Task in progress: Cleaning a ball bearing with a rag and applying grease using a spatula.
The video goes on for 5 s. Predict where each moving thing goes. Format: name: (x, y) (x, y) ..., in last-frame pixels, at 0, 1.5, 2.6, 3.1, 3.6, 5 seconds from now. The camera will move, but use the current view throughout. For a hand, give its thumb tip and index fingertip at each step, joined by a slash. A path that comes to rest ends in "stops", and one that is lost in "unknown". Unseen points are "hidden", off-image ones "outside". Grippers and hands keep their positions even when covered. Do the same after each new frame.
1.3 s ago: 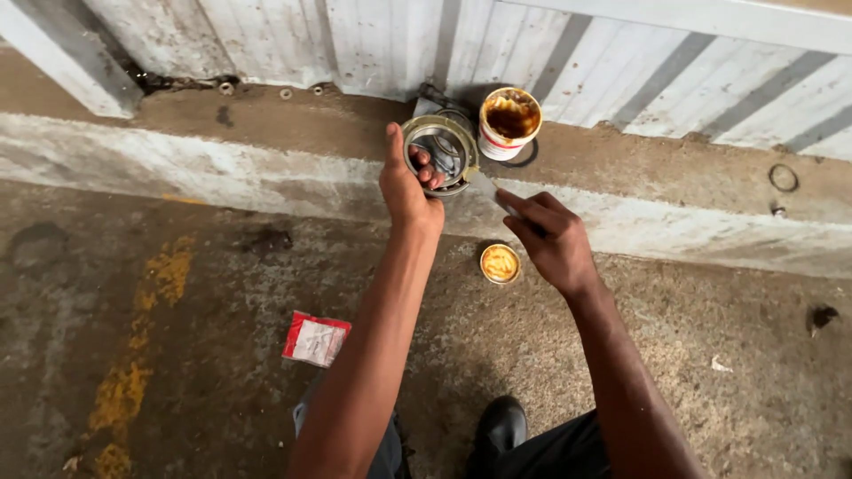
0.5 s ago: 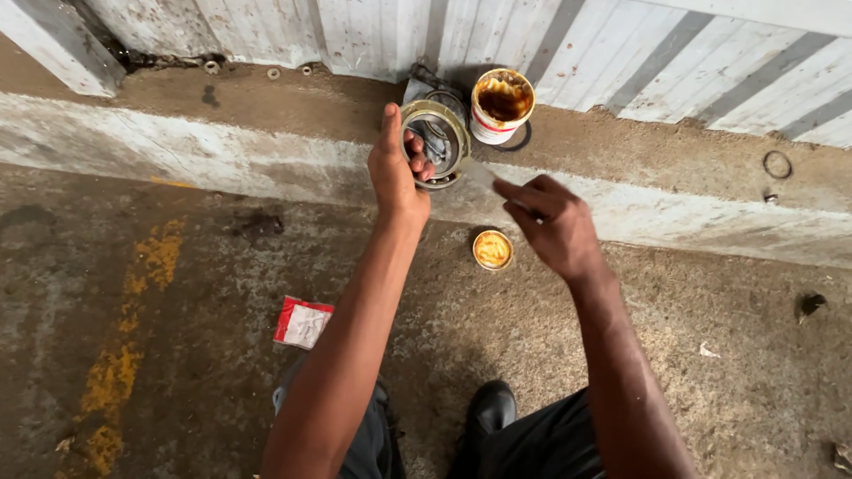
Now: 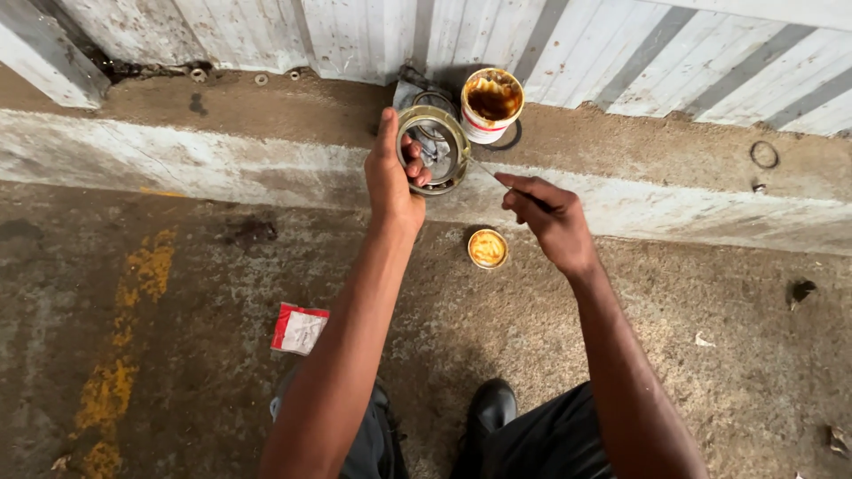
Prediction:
steel ball bearing: (431, 150) (447, 161) (438, 175) (431, 166) (449, 155) (428, 147)
flat metal spatula: (497, 177) (510, 182) (499, 119) (498, 106) (545, 151) (489, 171)
left hand: (386, 113)/(399, 142) (407, 117)/(416, 148) (396, 144)/(412, 162) (385, 135)/(404, 151) (396, 138)/(418, 156) (368, 122)/(393, 156)
right hand: (508, 200)/(500, 180) (527, 201)/(521, 181) (505, 122)/(502, 122) (519, 112)/(510, 111) (527, 185)/(533, 182) (502, 197)/(496, 176)

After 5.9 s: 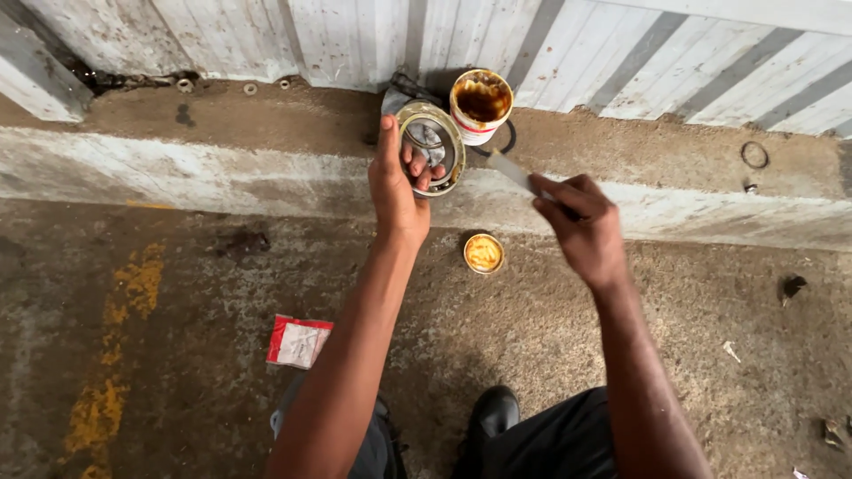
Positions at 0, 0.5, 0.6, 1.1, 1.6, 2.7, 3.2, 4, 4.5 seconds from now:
steel ball bearing: (427, 149) (441, 146) (439, 144) (436, 142) (420, 141) (422, 160) (435, 160) (486, 174) (430, 136)
flat metal spatula: (520, 176) (491, 188) (490, 197) (491, 189) (509, 206) (481, 102) (532, 141) (543, 138) (505, 167)
left hand: (383, 120)/(400, 160) (417, 126)/(428, 164) (418, 125)/(428, 162) (392, 124)/(417, 152) (376, 123)/(405, 133) (381, 139)/(404, 163) (388, 136)/(415, 149) (451, 144)/(468, 167) (405, 128)/(414, 119)
right hand: (537, 203)/(535, 183) (505, 216)/(502, 192) (503, 222)/(499, 199) (509, 218)/(500, 205) (522, 228)/(515, 218) (495, 97)/(489, 96) (539, 173)/(538, 165) (540, 169)/(525, 155) (519, 199)/(508, 167)

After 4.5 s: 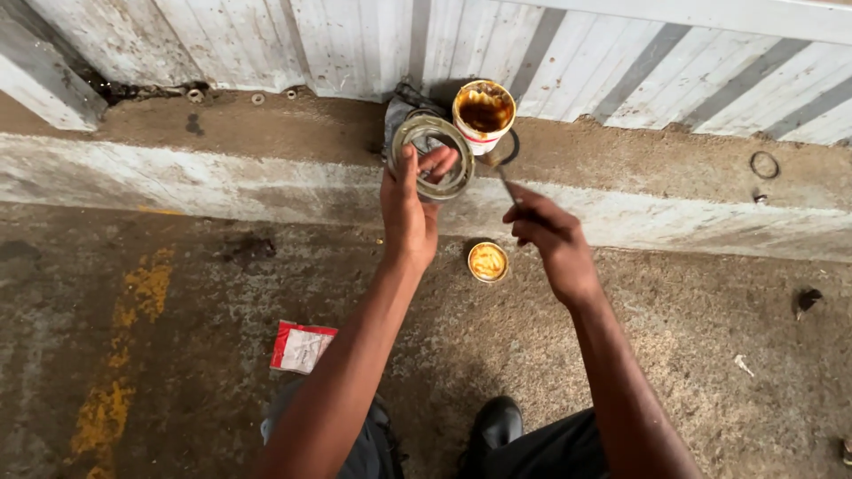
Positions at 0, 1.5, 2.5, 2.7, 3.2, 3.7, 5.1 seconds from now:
steel ball bearing: (433, 158) (440, 145) (516, 225) (503, 222) (511, 216) (535, 233) (527, 229)
flat metal spatula: (509, 189) (498, 243) (557, 185) (596, 159) (575, 164) (622, 151) (607, 158)
left hand: (406, 152)/(417, 141) (451, 162)/(450, 143) (519, 194)/(525, 201) (462, 175)/(515, 186) (469, 178)/(517, 178) (491, 195)/(530, 198) (492, 202)/(498, 229)
right hand: (523, 222)/(512, 190) (528, 254)/(511, 242) (558, 199)/(551, 173) (600, 202)/(595, 167) (574, 195)/(578, 176) (610, 191)/(612, 167) (606, 190)/(605, 167)

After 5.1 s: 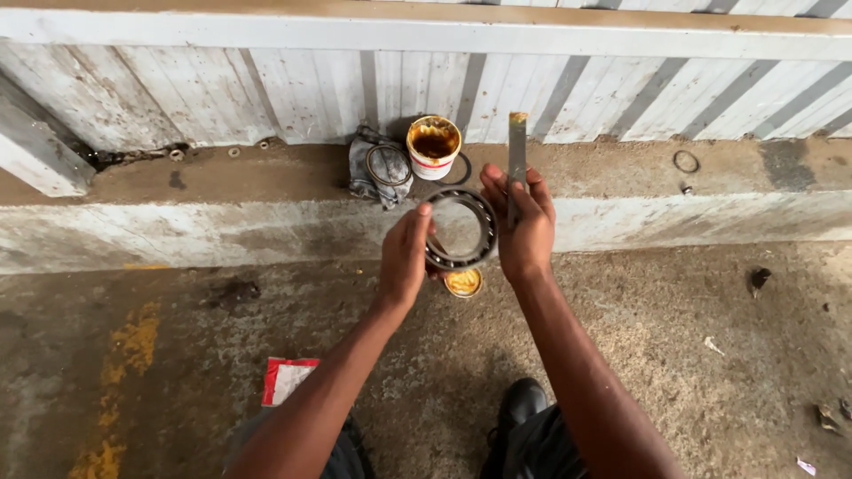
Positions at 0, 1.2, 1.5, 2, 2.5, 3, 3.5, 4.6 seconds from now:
steel ball bearing: (458, 229) (394, 203) (399, 201) (404, 202) (406, 205) (395, 195) (367, 194) (359, 191)
flat metal spatula: (516, 157) (472, 210) (468, 202) (464, 208) (465, 207) (461, 191) (469, 206) (429, 148)
left hand: (420, 209)/(434, 233) (351, 185)/(372, 209) (357, 183)/(376, 206) (365, 182)/(383, 205) (364, 186)/(385, 209) (351, 179)/(374, 201) (324, 184)/(351, 202) (320, 185)/(346, 200)
right hand: (521, 185)/(518, 166) (488, 223)/(481, 214) (488, 223)/(480, 209) (482, 225)/(473, 211) (485, 218)/(473, 226) (482, 213)/(474, 214) (482, 209)/(480, 206) (437, 148)/(432, 156)

